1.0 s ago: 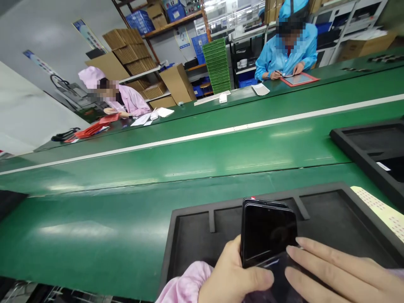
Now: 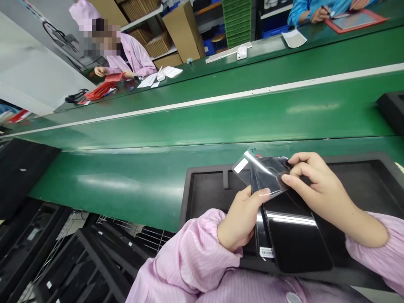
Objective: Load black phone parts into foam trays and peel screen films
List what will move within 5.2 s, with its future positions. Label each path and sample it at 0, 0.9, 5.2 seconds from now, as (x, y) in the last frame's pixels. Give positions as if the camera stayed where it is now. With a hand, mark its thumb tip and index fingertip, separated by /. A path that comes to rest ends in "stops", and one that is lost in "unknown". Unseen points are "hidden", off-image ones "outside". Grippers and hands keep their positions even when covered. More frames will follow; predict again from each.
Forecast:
black smartphone: (289, 219) (288, 235) hidden
left hand: (274, 190)/(277, 191) (279, 188)/(278, 197) (297, 212)/(289, 186)
right hand: (285, 173)/(292, 185) (291, 177)/(306, 193) unknown

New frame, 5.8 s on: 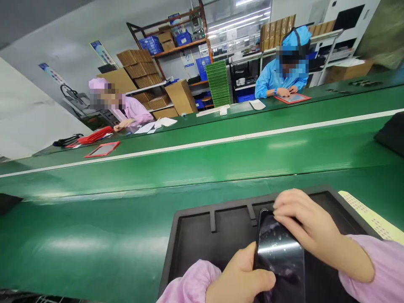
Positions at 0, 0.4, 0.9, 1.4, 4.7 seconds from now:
black smartphone: (280, 259) (265, 234) (266, 248) (265, 261) hidden
clear screen film with white label: (281, 258) (253, 250) (251, 210) (248, 213) hidden
left hand: (276, 285)/(281, 264) (263, 250)/(267, 237) (254, 223)/(261, 228) (251, 225)/(258, 230) (204, 257)/(207, 238)

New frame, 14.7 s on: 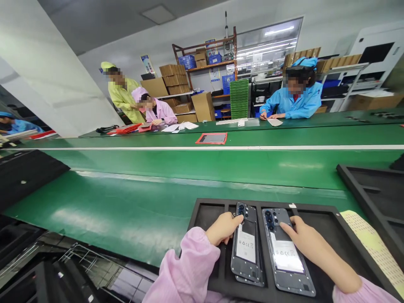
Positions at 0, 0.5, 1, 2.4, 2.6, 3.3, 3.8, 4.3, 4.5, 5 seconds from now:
black phone with exposed battery: (246, 242) (254, 231) (315, 219) (297, 236) (289, 242) (277, 234) (276, 228) (276, 239) (277, 233) (277, 221)
black phone with exposed battery: (249, 255) (254, 241) (307, 228) (285, 250) (288, 248) (279, 248) (279, 250) (279, 246) (279, 241) (284, 234)
black phone with exposed battery: (285, 257) (293, 251) (309, 238) (286, 261) (294, 249) (284, 249) (284, 251) (284, 246) (284, 241) (291, 234)
black phone with exposed battery: (287, 251) (302, 246) (311, 248) (290, 270) (301, 250) (289, 247) (288, 244) (288, 245) (290, 240) (297, 232)
left hand: (244, 218)/(240, 229) (249, 213)/(248, 205) (311, 248)/(295, 209) (297, 281)/(275, 222) (272, 206)/(280, 215) (272, 197)/(277, 202) (279, 203)/(281, 201) (282, 207)/(283, 204) (280, 203)/(281, 200) (273, 191)/(276, 192)
right hand: (284, 220)/(286, 223) (297, 220)/(285, 214) (315, 241)/(345, 211) (281, 261)/(280, 236) (286, 256)/(291, 220) (279, 222)/(285, 224) (283, 216)/(285, 224) (294, 233)/(294, 228) (291, 225)/(288, 217) (292, 244)/(275, 244)

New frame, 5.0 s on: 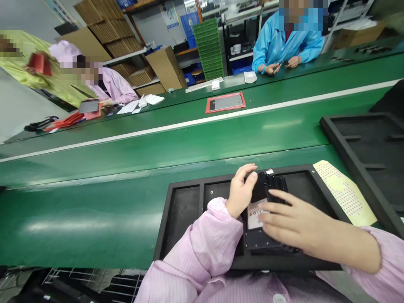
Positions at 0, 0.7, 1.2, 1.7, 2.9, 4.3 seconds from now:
black phone with exposed battery: (260, 215) (281, 224) (283, 230) (287, 235) (284, 236) (278, 229)
black phone with exposed battery: (269, 215) (283, 235) (285, 244) (290, 251) (290, 257) (281, 244)
black phone with exposed battery: (276, 214) (285, 245) (288, 255) (293, 264) (296, 273) (284, 257)
black phone with exposed battery: (283, 214) (288, 254) (292, 267) (297, 276) (301, 288) (287, 267)
left hand: (254, 170)/(258, 169) (275, 260)/(268, 216) (273, 248)/(270, 222) (277, 256)/(274, 229) (273, 247)/(274, 233) (271, 251)/(268, 218)
right hand: (278, 231)/(259, 238) (288, 265)/(288, 229) (293, 274)/(293, 234) (298, 287)/(298, 244) (295, 268)/(300, 254) (292, 279)/(294, 233)

